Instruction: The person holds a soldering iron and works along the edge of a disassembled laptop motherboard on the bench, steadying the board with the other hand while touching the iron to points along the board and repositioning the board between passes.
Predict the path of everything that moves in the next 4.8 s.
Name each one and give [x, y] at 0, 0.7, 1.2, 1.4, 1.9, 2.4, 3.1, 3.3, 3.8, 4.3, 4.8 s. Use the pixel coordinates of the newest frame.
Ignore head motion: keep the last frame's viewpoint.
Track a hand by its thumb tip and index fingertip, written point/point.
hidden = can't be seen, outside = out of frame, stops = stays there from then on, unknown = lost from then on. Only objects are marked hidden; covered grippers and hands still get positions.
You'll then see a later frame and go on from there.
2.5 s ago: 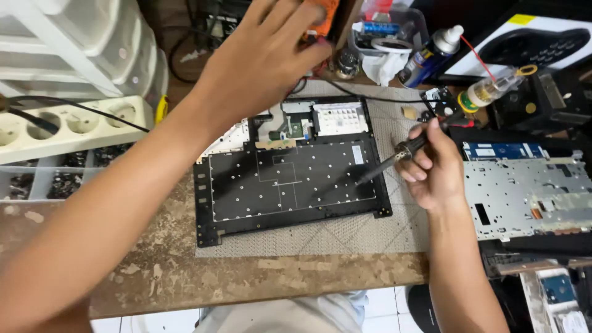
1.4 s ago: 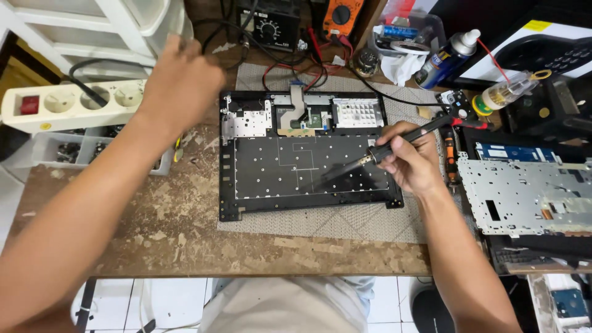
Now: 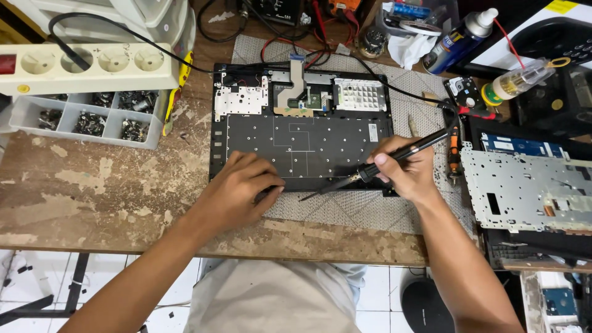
black soldering iron: [372, 170] [370, 171] [369, 173] [368, 172] [371, 173] [392, 147] [368, 116] [375, 117] [380, 118] [379, 116] [373, 102]
black laptop top case with keyboard backing: [302, 133] [302, 133] [302, 133] [302, 133] [302, 133] [302, 133] [301, 133] [306, 137] [307, 143] [309, 137] [315, 122]
left hand: [278, 193]/[280, 189] [278, 195]/[280, 192] [279, 194]/[279, 191] [278, 194]/[279, 191] [278, 194]/[279, 191] [222, 144]/[212, 123] [242, 132]/[225, 115] [243, 133]/[234, 126] [228, 111]/[214, 97] [229, 104]/[215, 70] [247, 95]/[242, 81]
right hand: [377, 155]/[374, 165] [373, 158]/[375, 170] [371, 159]/[372, 173] [370, 161]/[372, 173] [373, 159]/[375, 171] [411, 131]/[399, 140] [386, 100]/[371, 105] [398, 101]/[383, 104] [403, 100]/[390, 104] [405, 97]/[392, 101] [398, 86]/[385, 91]

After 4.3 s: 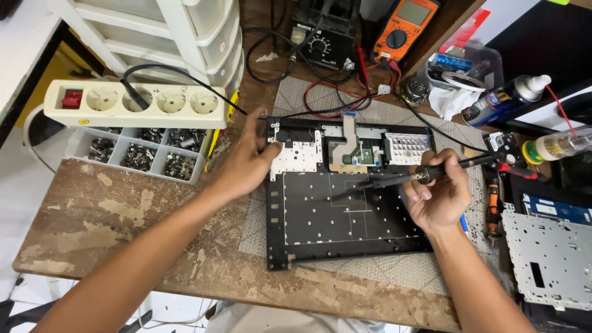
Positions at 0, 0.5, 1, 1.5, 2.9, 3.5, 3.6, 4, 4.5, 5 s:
black soldering iron: [423, 174] [417, 159] [413, 166] [403, 166] [401, 169] stops
black laptop top case with keyboard backing: [352, 191] [355, 172] [359, 166] hidden hidden hidden hidden hidden hidden [360, 171]
left hand: [275, 151]/[263, 115] [291, 140]/[284, 123] [306, 168]/[285, 118] unknown
right hand: [453, 160]/[438, 161] [446, 148]/[431, 150] [440, 153]/[424, 157] [428, 154]/[411, 159] [423, 158]/[409, 163] [420, 158]/[407, 163] stops

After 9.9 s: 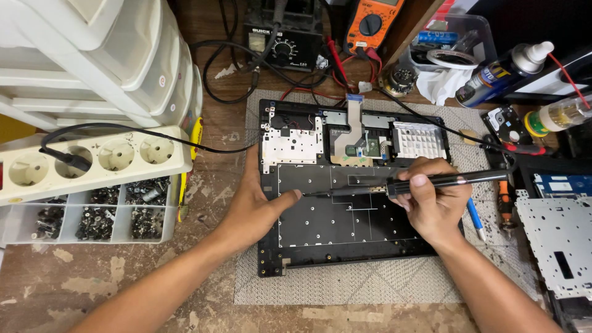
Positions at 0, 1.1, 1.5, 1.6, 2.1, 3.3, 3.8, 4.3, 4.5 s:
black soldering iron: [396, 188] [414, 174] [414, 175] [413, 176] [417, 175] [414, 177] [401, 185] [395, 187] [395, 187]
right hand: [417, 172]/[404, 178] [442, 159]/[424, 165] [442, 160]/[424, 167] [441, 160]/[423, 167] [446, 161]/[426, 165] [441, 163]/[422, 168] [427, 169]/[411, 175] [419, 170]/[405, 178] [419, 170]/[404, 177]

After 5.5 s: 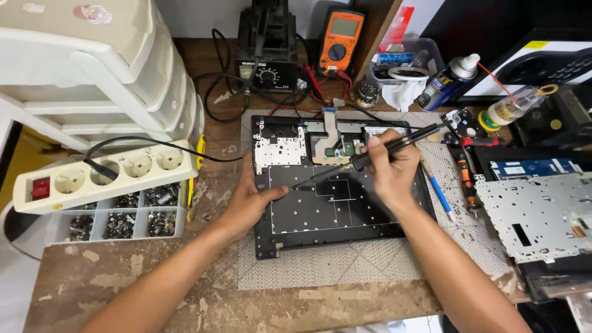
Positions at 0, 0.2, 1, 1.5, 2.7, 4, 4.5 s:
right hand: [373, 137]/[367, 151] [380, 137]/[371, 153] [374, 142]/[365, 157] [375, 143]/[365, 157] [371, 148]/[366, 165] [378, 149]/[369, 162] [377, 150]/[373, 165]

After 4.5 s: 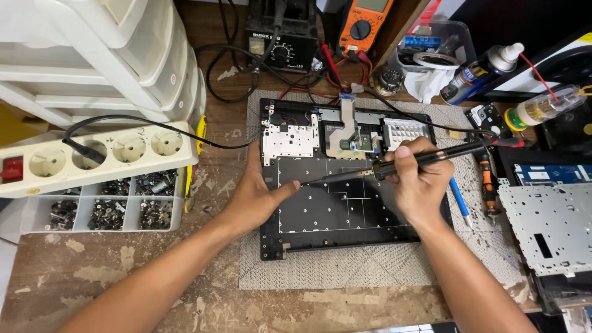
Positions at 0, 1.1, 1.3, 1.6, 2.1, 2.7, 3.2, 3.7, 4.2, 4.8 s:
black soldering iron: [386, 168] [385, 178] [385, 177] [407, 169] [421, 167] [418, 167] [426, 163] [404, 199] [386, 206] [380, 208]
left hand: [292, 185]/[251, 140] [296, 188]/[250, 141] [297, 189]/[250, 141] [298, 189]/[250, 142] [302, 185]/[252, 141] [300, 185]/[251, 141] [295, 180]/[254, 138] [282, 178]/[260, 144] stops
right hand: [404, 146]/[396, 163] [400, 155]/[397, 173] [403, 155]/[398, 173] [429, 149]/[422, 163] [447, 144]/[443, 162] [444, 143]/[439, 161] [450, 137]/[445, 157] [405, 173]/[405, 188] [375, 185]/[380, 199] [369, 187]/[374, 200]

